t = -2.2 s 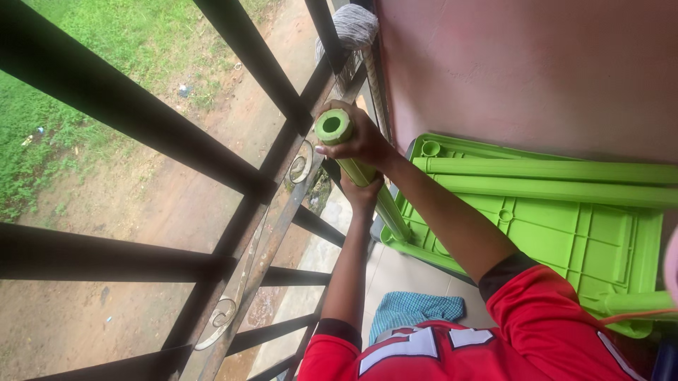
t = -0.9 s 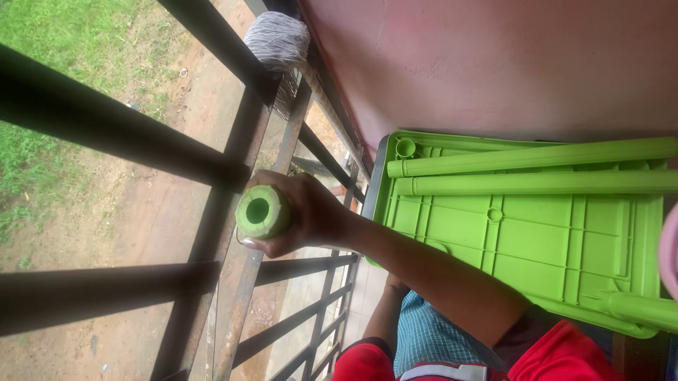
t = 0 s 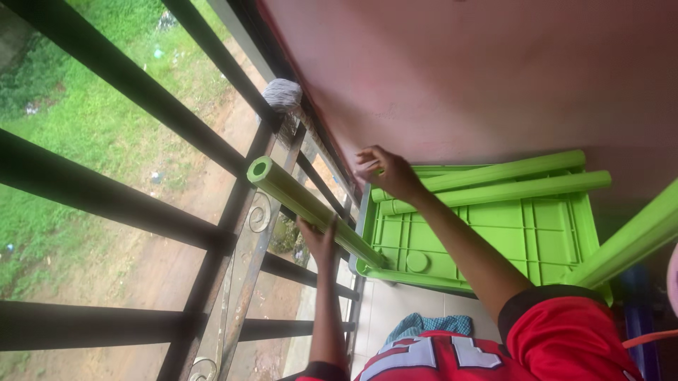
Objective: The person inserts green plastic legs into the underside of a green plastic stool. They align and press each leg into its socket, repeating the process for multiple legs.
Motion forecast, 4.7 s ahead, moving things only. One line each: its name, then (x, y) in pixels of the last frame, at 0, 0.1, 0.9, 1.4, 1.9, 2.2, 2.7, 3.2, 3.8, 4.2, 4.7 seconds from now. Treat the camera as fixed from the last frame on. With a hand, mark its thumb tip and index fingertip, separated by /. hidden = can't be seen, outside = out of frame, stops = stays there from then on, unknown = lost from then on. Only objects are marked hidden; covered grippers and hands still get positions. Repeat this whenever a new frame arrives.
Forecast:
green plastic stool top: (482, 228) (474, 225) (458, 218) (443, 247) (428, 285) (415, 309) (429, 308) (426, 307) (434, 285) (454, 277) (466, 256)
green plastic leg: (312, 212) (307, 208) (303, 226) (306, 291) (297, 340) outside outside outside (595, 324) (665, 284) outside
green plastic leg: (630, 241) (630, 241) (616, 167) (620, 161) (582, 174) (568, 184) (523, 149) (376, 99) stops
left hand: (337, 218)/(307, 207) (322, 202)/(295, 194) (315, 221)/(302, 212) (316, 288)/(298, 265) (318, 340)/(293, 312) outside/(340, 362) outside outside/(539, 350) (576, 327)/(571, 267) (482, 278)/(458, 231) (360, 200)/(334, 186)
right hand: (356, 175)/(358, 157) (370, 153)/(373, 137) (648, 96)/outside (645, 96)/(669, 81) (600, 96)/(634, 84) (586, 86)/(619, 67) (512, 68)/(544, 37) outside/(556, 271) (555, 271)/(659, 288) (667, 226)/outside outside

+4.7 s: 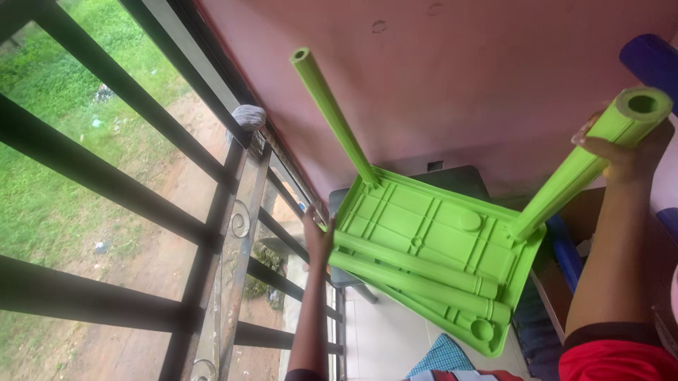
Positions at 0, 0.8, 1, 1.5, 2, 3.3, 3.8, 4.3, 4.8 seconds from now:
green plastic stool top: (429, 249) (431, 231) (423, 225) (421, 216) (420, 214) (437, 233) stops
green plastic leg: (577, 171) (504, 43) (482, 36) (465, 40) (461, 34) (495, 79) stops
green plastic leg: (334, 116) (334, 116) (334, 116) (306, 96) (308, 94) (320, 126) stops
green plastic leg: (418, 287) (418, 287) (418, 287) (418, 287) (418, 287) (418, 287) (366, 307) (263, 347) (238, 342)
green plastic leg: (413, 264) (413, 264) (413, 264) (413, 264) (413, 264) (424, 254) (441, 277) (439, 253) (434, 232)
left hand: (335, 213)/(311, 203) (303, 176)/(277, 168) (304, 157)/(277, 148) (310, 122)/(291, 121) (313, 121)/(294, 114) (363, 284)/(344, 276) (352, 265)/(341, 262) (319, 283)/(298, 274) (289, 282)/(265, 278)
right hand: (581, 131)/(608, 115) (508, 70)/(515, 48) (505, 62)/(513, 36) (507, 48)/(535, 18) (516, 46)/(543, 20) (435, 237)/(420, 226) (432, 267)/(423, 249) (452, 253)/(442, 233) (439, 228)/(432, 213)

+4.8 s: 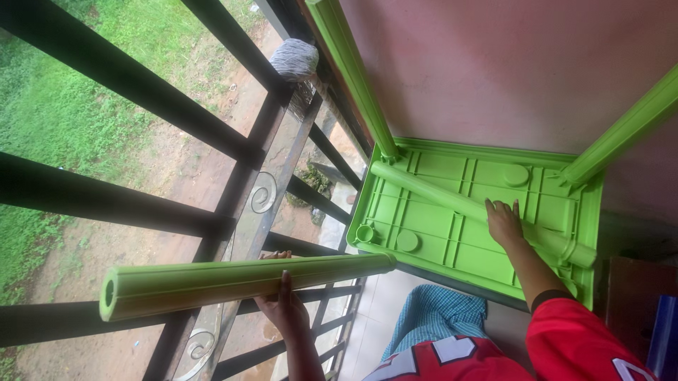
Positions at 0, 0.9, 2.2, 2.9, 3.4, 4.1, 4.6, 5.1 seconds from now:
green plastic leg: (254, 279) (305, 248) (381, 163) (456, 188) (422, 188) (424, 181) (412, 124) (412, 129)
green plastic leg: (479, 212) (439, 277) stops
left hand: (288, 273)/(265, 263) (247, 301)/(247, 280) (366, 204)/(329, 169) (329, 199)/(304, 177) (330, 202)/(322, 166) (382, 193)/(348, 150) (405, 170)/(348, 101) (403, 167)/(378, 95)
right hand: (486, 214)/(483, 194) (448, 160)/(436, 152) (361, 221)/(365, 155) (399, 206)/(398, 177) (387, 223)/(392, 178) (388, 143)/(381, 140) (381, 151)/(375, 117) (407, 128)/(406, 127)

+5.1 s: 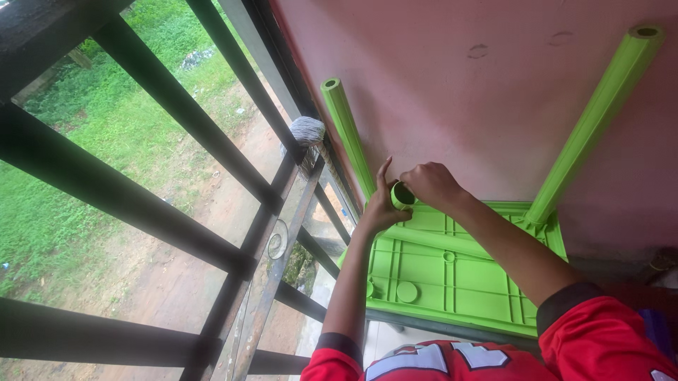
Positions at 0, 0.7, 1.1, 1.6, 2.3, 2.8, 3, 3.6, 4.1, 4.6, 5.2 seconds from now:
green plastic leg: (400, 198) (389, 233) (387, 235) (375, 230) (381, 236) (381, 238) (382, 232) (379, 232) (364, 217) (371, 235) (465, 204)
left hand: (409, 214)/(388, 158) (403, 242)/(417, 184) (414, 240)/(429, 186) (419, 215)/(401, 169) (426, 232)/(407, 181) (427, 238)/(406, 184) (420, 232)/(393, 181) (411, 226)/(376, 187) (386, 218)/(322, 193) (275, 295)/(255, 267) (304, 299)/(308, 290)
right hand: (409, 184)/(408, 183) (428, 236)/(409, 219) (448, 225)/(426, 219) (449, 189)/(460, 177) (453, 187)/(459, 180) (434, 195)/(434, 197) (438, 190)/(431, 177) (413, 206)/(408, 183) (469, 159)/(456, 156) (467, 182)/(486, 201) (579, 129)/(560, 127)

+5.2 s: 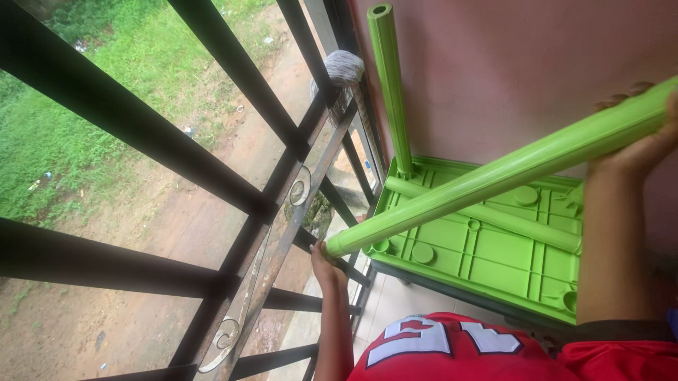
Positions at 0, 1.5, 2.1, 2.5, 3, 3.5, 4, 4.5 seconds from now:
green plastic leg: (503, 173) (354, 191) (358, 182) (352, 177) (352, 181) (355, 182) (353, 180) (353, 190)
left hand: (314, 246)/(319, 237) (359, 182)/(324, 141) (371, 149)/(334, 107) (366, 149)/(322, 113) (366, 152)/(316, 108) (365, 161)/(339, 110) (361, 146)/(318, 124) (355, 168)/(335, 110)
right hand: (675, 101)/(648, 96) (336, 201)/(358, 156) (353, 205)/(352, 167) (342, 202)/(360, 159) (348, 210)/(350, 171) (353, 214)/(353, 170) (351, 211)/(355, 174) (361, 221)/(352, 187)

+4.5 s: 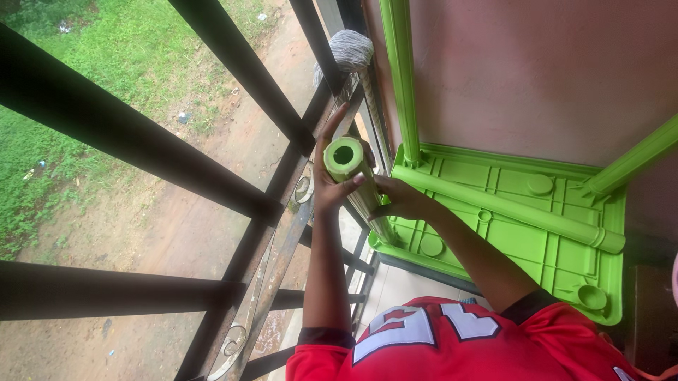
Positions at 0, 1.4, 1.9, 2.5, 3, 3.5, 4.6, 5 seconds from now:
green plastic leg: (361, 190) (358, 192) (355, 187) (361, 187) (366, 195) (363, 186) (358, 188) (350, 182)
left hand: (366, 172)/(339, 107) (370, 177)/(350, 142) (379, 161)/(340, 149) (376, 175)/(352, 142) (375, 196)/(371, 156) (385, 168)/(360, 148) (362, 187)/(358, 153) (370, 162)/(337, 151)
right hand: (368, 220)/(357, 184) (357, 222)/(361, 184) (358, 215)/(366, 181) (359, 219)/(370, 184) (365, 225)/(360, 192) (360, 214)/(373, 170) (357, 220)/(364, 180) (357, 210)/(365, 173)

